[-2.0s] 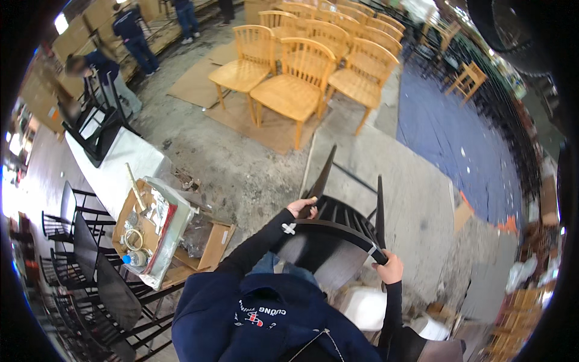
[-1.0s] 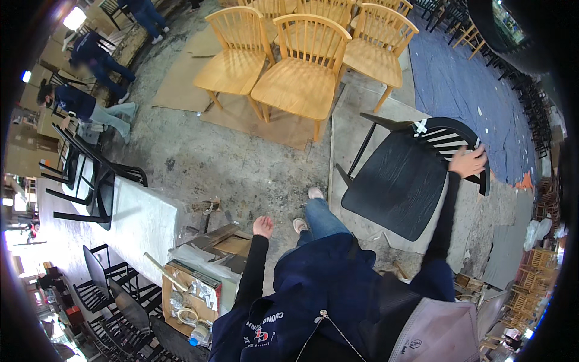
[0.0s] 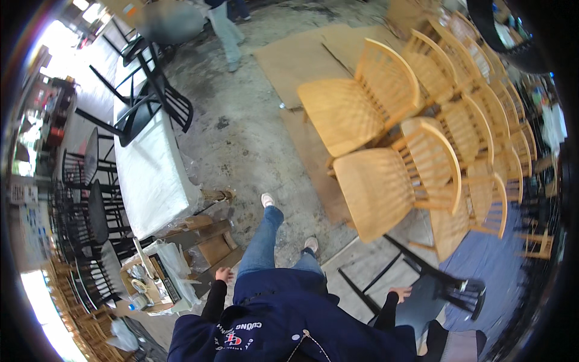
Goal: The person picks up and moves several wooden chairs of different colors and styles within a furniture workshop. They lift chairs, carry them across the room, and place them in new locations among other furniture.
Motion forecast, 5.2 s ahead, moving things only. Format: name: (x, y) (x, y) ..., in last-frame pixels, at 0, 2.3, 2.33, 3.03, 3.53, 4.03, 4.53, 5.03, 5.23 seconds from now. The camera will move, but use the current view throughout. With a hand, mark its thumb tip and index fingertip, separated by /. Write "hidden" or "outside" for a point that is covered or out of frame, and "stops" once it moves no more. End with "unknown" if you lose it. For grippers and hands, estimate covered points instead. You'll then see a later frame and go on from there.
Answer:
left hand: (229, 267)/(229, 267) outside outside outside outside outside stops
right hand: (393, 289)/(405, 287) outside/(315, 2) outside outside outside outside outside stops

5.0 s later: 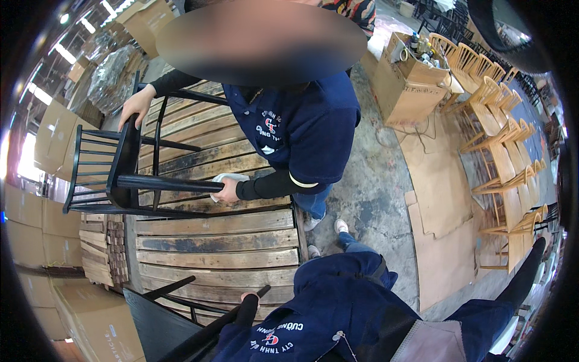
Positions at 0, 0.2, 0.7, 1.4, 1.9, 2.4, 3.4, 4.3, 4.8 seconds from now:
left hand: (258, 304)/(253, 300) (258, 304)/(253, 299) (259, 303)/(254, 297) (256, 296)/(253, 297) (257, 301)/(252, 296) (258, 297)/(253, 294) (438, 351)/(440, 340) (324, 245)/(326, 241) (191, 146)/(176, 147)
right hand: (542, 235)/(543, 238) (542, 233)/(543, 235) (542, 227)/(544, 231) (543, 228)/(544, 232) (545, 228)/(545, 232) (541, 222)/(543, 233) (530, 216)/(534, 221) (456, 249)/(456, 241) outside/(284, 354)

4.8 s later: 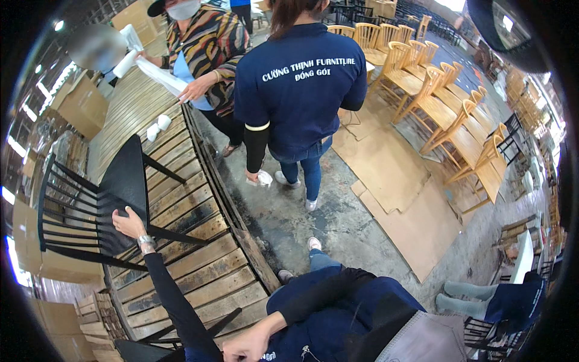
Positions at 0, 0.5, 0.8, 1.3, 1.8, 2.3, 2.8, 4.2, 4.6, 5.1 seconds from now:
left hand: (127, 207)/(117, 210) (152, 215)/(134, 210) (154, 216)/(137, 212) (152, 218)/(140, 215) (152, 221)/(141, 216) (152, 221)/(141, 216) (179, 347)/(162, 335) unknown
right hand: outside/(242, 361) (280, 259)/(280, 253) (355, 244)/(353, 247) (344, 252)/(344, 253) (341, 252)/(340, 253) (341, 253)/(342, 254) (337, 251)/(338, 251) (293, 259)/(295, 258) (292, 263)/(296, 263) (276, 256)/(279, 256)

